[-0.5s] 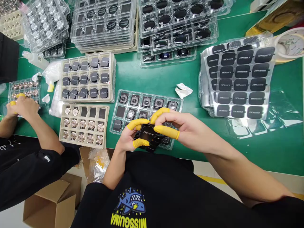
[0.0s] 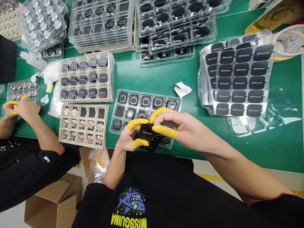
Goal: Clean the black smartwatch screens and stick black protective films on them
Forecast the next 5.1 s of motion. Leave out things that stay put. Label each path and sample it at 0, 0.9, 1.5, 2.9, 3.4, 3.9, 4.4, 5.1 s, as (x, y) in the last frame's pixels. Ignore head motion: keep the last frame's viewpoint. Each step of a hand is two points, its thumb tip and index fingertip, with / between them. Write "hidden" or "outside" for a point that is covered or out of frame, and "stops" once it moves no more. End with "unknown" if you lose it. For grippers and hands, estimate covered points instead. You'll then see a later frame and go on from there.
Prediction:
black smartwatch body: (145, 132) (145, 132) (146, 133) (147, 129) (143, 127) (127, 103) (120, 113) (120, 110)
small sheet of black films: (153, 144) (153, 144) (153, 144) (150, 143) (145, 145) (140, 142) (139, 143) (143, 136)
black protective film: (147, 132) (147, 132) (147, 133) (146, 129) (143, 127) (127, 103) (124, 106) (120, 110)
left hand: (145, 147)/(147, 122) (146, 147)/(147, 122) (146, 148)/(146, 122) (149, 134)/(149, 120) (138, 127)/(145, 117) (128, 159)/(131, 144) (131, 164)/(134, 147) (130, 152)/(132, 139)
right hand: (150, 129)/(157, 134) (150, 130)/(157, 133) (150, 129)/(156, 132) (148, 125)/(150, 132) (139, 123)/(146, 132) (126, 105)/(128, 105) (121, 113)/(122, 112) (124, 102)/(122, 96)

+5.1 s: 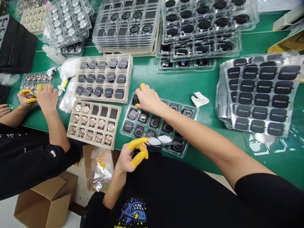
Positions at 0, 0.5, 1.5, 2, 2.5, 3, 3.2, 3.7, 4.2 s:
black smartwatch body: (136, 100) (190, 99) (165, 138) (164, 137) (156, 130) (150, 126) (150, 128) (153, 131) (151, 135)
small sheet of black films: (161, 141) (156, 140) (167, 149) (165, 149) (166, 141) (161, 138) (160, 139) (163, 140) (163, 144)
white cleaning cloth: (199, 99) (199, 99) (199, 99) (199, 99) (199, 99) (199, 99) (199, 99) (199, 99) (189, 118)
left hand: (145, 156)/(148, 142) (151, 135)/(153, 126) (164, 150)/(163, 125) (163, 149)/(164, 127) (156, 143)/(150, 123) (150, 134)/(141, 117) (150, 136)/(141, 120) (152, 140)/(144, 122) (154, 150)/(150, 126)
right hand: (137, 104)/(136, 98) (177, 105)/(182, 94) (163, 135)/(160, 132) (163, 135)/(160, 134) (214, 137)/(213, 139) (288, 145)/(291, 146) (268, 131)/(272, 133) (218, 103)/(212, 97) (185, 116)/(184, 117)

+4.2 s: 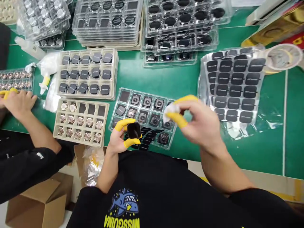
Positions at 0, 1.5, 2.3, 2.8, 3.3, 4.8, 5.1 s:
small sheet of black films: (147, 138) (142, 145) (141, 144) (146, 143) (141, 146) (143, 146) (145, 142)
white cleaning cloth: (170, 111) (134, 124) (137, 121) (140, 125) (132, 129) (138, 138) (157, 126)
left hand: (139, 145)/(135, 122) (141, 145)/(138, 121) (139, 140)/(135, 119) (141, 146)/(138, 122) (142, 147)/(137, 122) (142, 144)/(139, 122) (134, 148)/(133, 121)
right hand: (166, 110)/(166, 111) (143, 124)/(136, 125) (143, 120)/(137, 120) (146, 124)/(138, 125) (138, 127)/(130, 129) (142, 135)/(139, 138) (161, 125)/(154, 127)

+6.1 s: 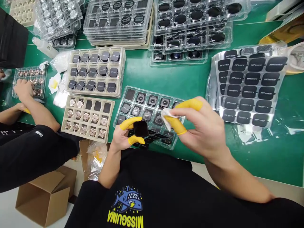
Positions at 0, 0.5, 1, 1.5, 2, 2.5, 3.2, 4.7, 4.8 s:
white cleaning cloth: (167, 117) (146, 131) (161, 119) (160, 124) (160, 126) (156, 134) (147, 118) (161, 134) (154, 143)
left hand: (140, 146)/(139, 119) (145, 150)/(144, 120) (141, 150)/(141, 121) (142, 151)/(142, 121) (143, 150)/(142, 121) (147, 151)/(144, 122) (145, 145)/(142, 121) (142, 150)/(140, 123) (143, 151)/(141, 123)
right hand: (164, 116)/(162, 116) (151, 128)/(145, 129) (161, 117)/(156, 118) (160, 124)/(155, 124) (160, 125)/(157, 127) (157, 134)/(152, 135) (154, 118)/(148, 119) (160, 134)/(157, 133) (157, 141)/(152, 140)

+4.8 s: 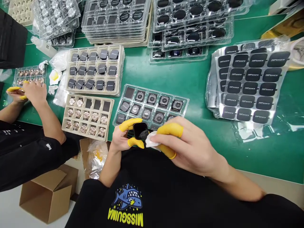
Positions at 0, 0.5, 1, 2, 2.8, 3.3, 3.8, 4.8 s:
black smartwatch body: (141, 131) (121, 127) (119, 129) (133, 156) (138, 161) (140, 151) (139, 147) (141, 135)
small sheet of black films: (150, 132) (141, 131) (146, 137) (160, 162) (156, 149) (156, 144) (154, 138) (153, 134)
white cleaning cloth: (152, 140) (204, 125) (210, 134) stops
left hand: (142, 149)/(140, 121) (123, 141)/(119, 117) (113, 144)/(119, 119) (127, 173)/(133, 144) (136, 186)/(142, 153) (138, 173)/(142, 142) (137, 163)/(135, 138) (144, 147)/(140, 127)
right hand: (155, 138)/(150, 137) (198, 124)/(207, 126) (181, 138)/(198, 121) (168, 153)/(164, 144) (164, 142)/(162, 138) (160, 141)/(162, 134) (161, 132)/(162, 133) (160, 133)/(155, 126)

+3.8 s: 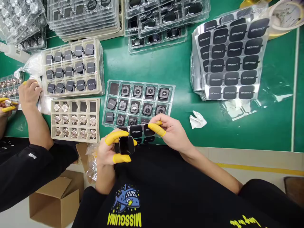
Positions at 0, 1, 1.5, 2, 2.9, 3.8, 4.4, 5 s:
black smartwatch body: (126, 145) (127, 133) (128, 135) (119, 129) (129, 133) stops
small sheet of black films: (141, 133) (139, 129) (140, 131) (135, 130) (138, 138) stops
black protective film: hidden hidden (147, 125) (157, 144) (125, 133) stops
left hand: (125, 162)/(122, 137) (130, 145)/(126, 125) (131, 147)/(127, 126) (122, 143)/(119, 121) (137, 151)/(129, 122) (135, 150)/(129, 125) (133, 152)/(130, 125) (133, 149)/(130, 126)
right hand: (146, 126)/(149, 126) (148, 127)/(140, 120) (149, 125)/(144, 126) (161, 142)/(159, 148) (125, 132)/(130, 135) (125, 131)/(128, 134) stops

